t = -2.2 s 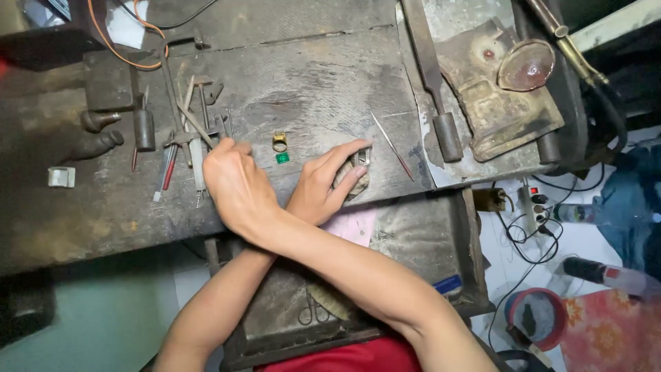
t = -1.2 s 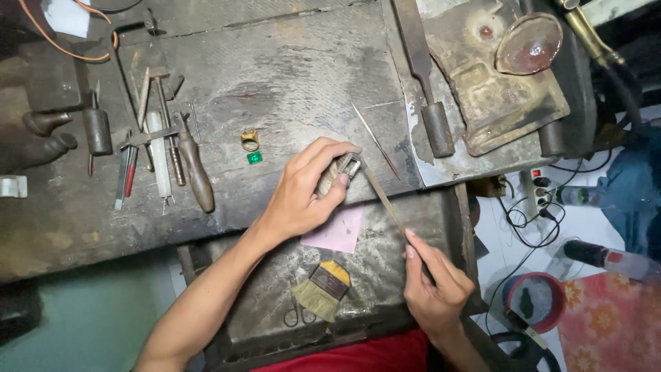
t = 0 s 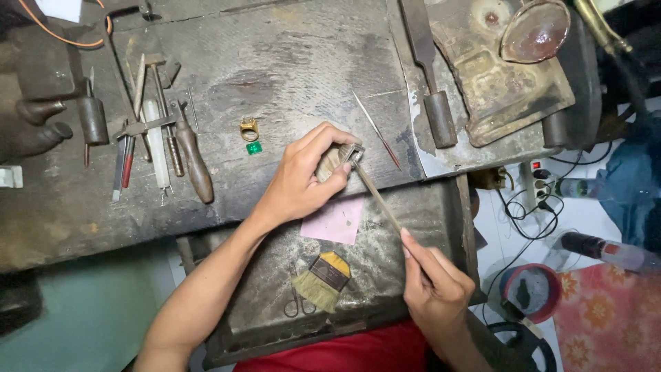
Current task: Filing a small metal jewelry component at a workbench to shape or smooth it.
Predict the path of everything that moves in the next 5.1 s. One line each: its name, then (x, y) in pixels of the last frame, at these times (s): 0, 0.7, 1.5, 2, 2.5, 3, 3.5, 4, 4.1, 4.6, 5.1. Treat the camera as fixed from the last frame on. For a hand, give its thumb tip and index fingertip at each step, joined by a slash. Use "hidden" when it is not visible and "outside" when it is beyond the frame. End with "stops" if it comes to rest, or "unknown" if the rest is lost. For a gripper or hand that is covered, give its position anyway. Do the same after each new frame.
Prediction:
right hand: (406, 250)/(403, 230) (394, 256)/(394, 237) (396, 241)/(395, 224) (399, 250)/(398, 232) (395, 240)/(394, 220) (401, 244)/(399, 226) (406, 244)/(404, 225) (402, 233)/(399, 217) (403, 242)/(403, 223) (404, 233)/(402, 216) (408, 245)/(406, 227)

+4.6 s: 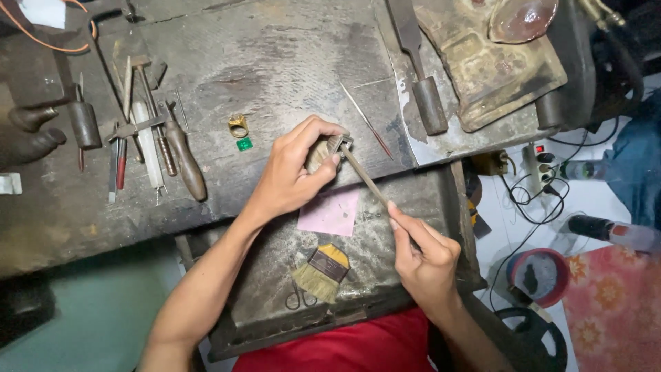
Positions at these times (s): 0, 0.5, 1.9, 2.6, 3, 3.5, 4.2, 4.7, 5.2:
long flat metal hand file: (377, 192) (379, 200) (372, 199) (372, 205) (371, 206) (373, 196) (378, 197) (378, 193) (382, 198)
right hand: (396, 223)/(392, 206) (400, 234)/(397, 216) (386, 231)/(384, 214) (385, 238)/(385, 219) (386, 243)/(385, 225) (386, 226)/(385, 209) (400, 230)/(394, 213) (396, 219)/(387, 211) (403, 232)/(400, 212)

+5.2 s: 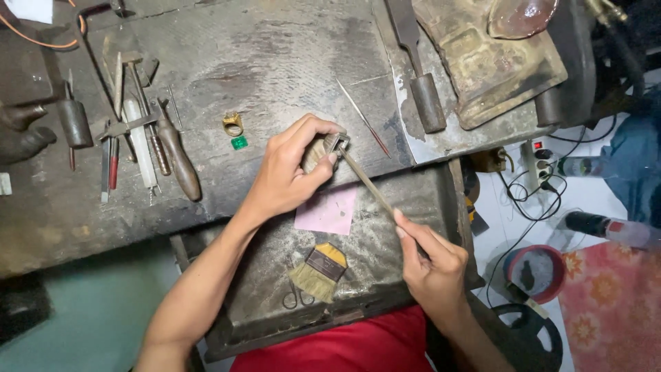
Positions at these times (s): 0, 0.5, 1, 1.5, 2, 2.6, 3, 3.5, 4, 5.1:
right hand: (400, 232)/(398, 212) (398, 226)/(394, 208) (398, 222)/(392, 204) (403, 233)/(398, 217) (397, 221)/(390, 203) (396, 218)/(392, 201) (397, 231)/(394, 211) (389, 224)/(387, 205) (387, 239)/(388, 220) (386, 239)/(388, 219)

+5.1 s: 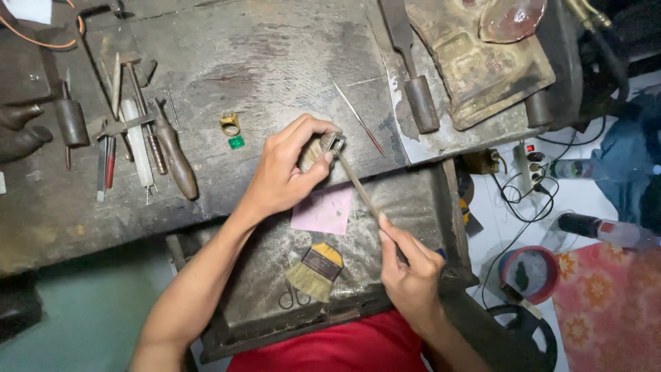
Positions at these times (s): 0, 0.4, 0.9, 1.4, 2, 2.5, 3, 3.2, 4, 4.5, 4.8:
right hand: (381, 237)/(383, 218) (375, 228)/(375, 210) (386, 237)/(384, 217) (384, 219)/(376, 210) (395, 226)/(391, 207) (392, 227)/(388, 207) (391, 221)/(387, 204) (396, 232)/(393, 215) (386, 217)/(377, 207) (393, 230)/(391, 209) (393, 232)/(391, 212)

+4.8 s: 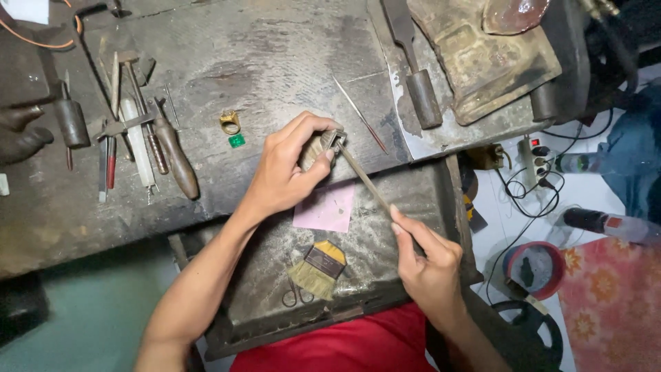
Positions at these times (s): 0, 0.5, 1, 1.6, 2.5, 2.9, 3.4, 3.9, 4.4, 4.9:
right hand: (397, 229)/(394, 209) (393, 219)/(384, 209) (391, 215)/(383, 205) (393, 222)/(391, 200) (396, 228)/(393, 207) (390, 217)/(382, 208) (397, 233)/(393, 214) (389, 218)/(388, 198) (391, 236)/(390, 215) (384, 231)/(380, 210)

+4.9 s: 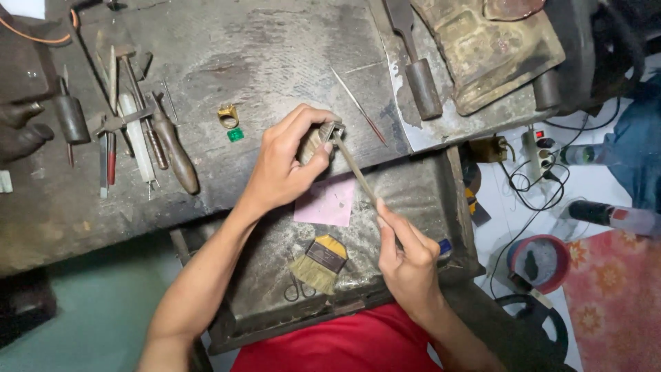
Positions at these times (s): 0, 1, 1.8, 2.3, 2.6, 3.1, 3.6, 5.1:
long flat metal hand file: (366, 187) (367, 189) (368, 187) (367, 187) (397, 192) (382, 190) (390, 186) (335, 123)
silver ring with rectangular setting: (335, 131) (335, 132) (335, 132) (335, 132) (321, 138) (330, 134) (331, 135) (330, 140)
left hand: (327, 143)/(335, 123) (328, 141)/(334, 122) (328, 141)/(336, 122) (327, 141)/(335, 121) (316, 145)/(320, 115) (330, 143)/(336, 118) (325, 146)/(336, 117) (325, 148)/(340, 128)
right hand: (384, 224)/(379, 203) (386, 228)/(383, 210) (387, 225)/(383, 205) (385, 224)/(382, 203) (412, 230)/(415, 211) (396, 236)/(399, 212) (391, 223)/(389, 207) (365, 173)/(351, 155)

